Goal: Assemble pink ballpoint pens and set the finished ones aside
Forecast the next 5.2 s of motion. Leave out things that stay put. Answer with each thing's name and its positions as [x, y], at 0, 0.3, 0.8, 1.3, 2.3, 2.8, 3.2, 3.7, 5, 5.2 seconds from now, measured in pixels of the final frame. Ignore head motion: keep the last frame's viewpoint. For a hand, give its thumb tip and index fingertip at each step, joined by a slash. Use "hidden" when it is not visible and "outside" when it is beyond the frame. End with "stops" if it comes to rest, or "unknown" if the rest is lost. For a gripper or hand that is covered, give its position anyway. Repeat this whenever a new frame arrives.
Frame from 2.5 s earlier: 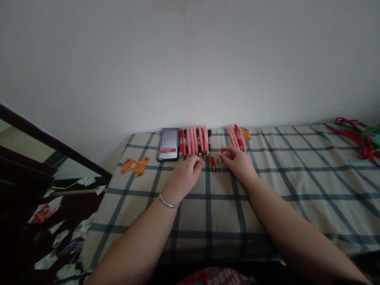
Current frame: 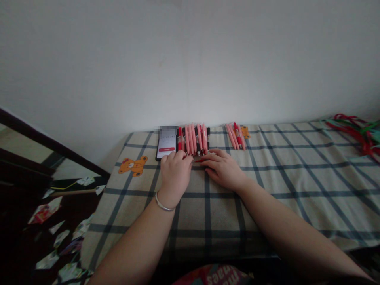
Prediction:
red ink refill: [201, 161] [202, 161] [204, 161] [203, 162] [209, 162] [206, 161] [206, 161] [207, 163] [212, 160] [212, 160]
left hand: [190, 162]/[192, 162] [190, 161]/[191, 160] [185, 165]/[185, 164] [193, 165]/[194, 165] [196, 166]/[197, 166] [198, 164]/[201, 163] [198, 164]/[200, 163] [201, 166]/[203, 164] [189, 165]/[188, 163] [186, 164]/[188, 163]
right hand: [207, 169]/[199, 166] [207, 168]/[201, 166] [208, 167]/[203, 167] [207, 166]/[203, 163] [210, 163]/[208, 163] [210, 163]/[208, 164] [210, 164]/[208, 164] [208, 166]/[206, 165] [211, 162]/[209, 162] [211, 161]/[209, 162]

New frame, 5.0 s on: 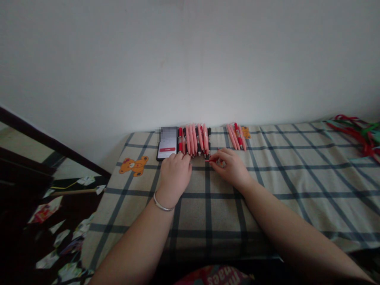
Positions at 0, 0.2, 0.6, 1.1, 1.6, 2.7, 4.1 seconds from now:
red ink refill: [213, 160] [213, 160] [211, 159] [214, 158] [210, 160] [210, 163] [220, 156]
left hand: [189, 165]/[189, 163] [187, 164]/[189, 163] [195, 168]/[197, 166] [199, 165]/[202, 161] [202, 165]/[205, 162] [207, 167]/[209, 166] [197, 160]/[200, 157]
right hand: [212, 162]/[210, 162] [212, 162]/[210, 162] [212, 162]/[210, 162] [214, 160]/[212, 160] [211, 163]/[209, 161] [212, 165]/[204, 166] [220, 157]/[224, 157]

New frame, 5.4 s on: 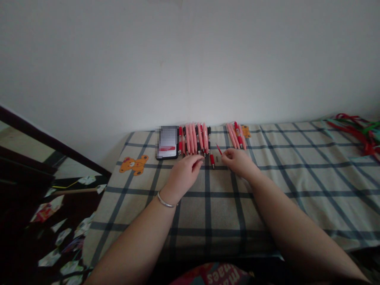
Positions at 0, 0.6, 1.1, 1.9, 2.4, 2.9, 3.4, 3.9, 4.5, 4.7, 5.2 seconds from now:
red ink refill: [221, 152] [222, 155] [220, 155] [217, 158] [219, 157] [208, 164] [208, 163] [208, 163] [208, 165] [207, 162] [206, 161]
left hand: [201, 162]/[205, 159] [206, 170]/[208, 167] [209, 171]/[210, 168] [204, 168]/[202, 174] [204, 168]/[202, 173] [204, 168]/[203, 172] [204, 167]/[204, 170] [204, 166]/[202, 171] [205, 167]/[204, 172] [203, 165]/[203, 171] [202, 164]/[202, 169]
right hand: [222, 158]/[224, 162] [219, 156]/[220, 156] [218, 155]/[220, 156] [217, 156]/[219, 154] [221, 152]/[223, 154] [211, 163]/[213, 163] [211, 162]/[211, 162] [211, 162]/[212, 163] [211, 163]/[213, 164] [211, 166]/[209, 159] [217, 158]/[216, 157]

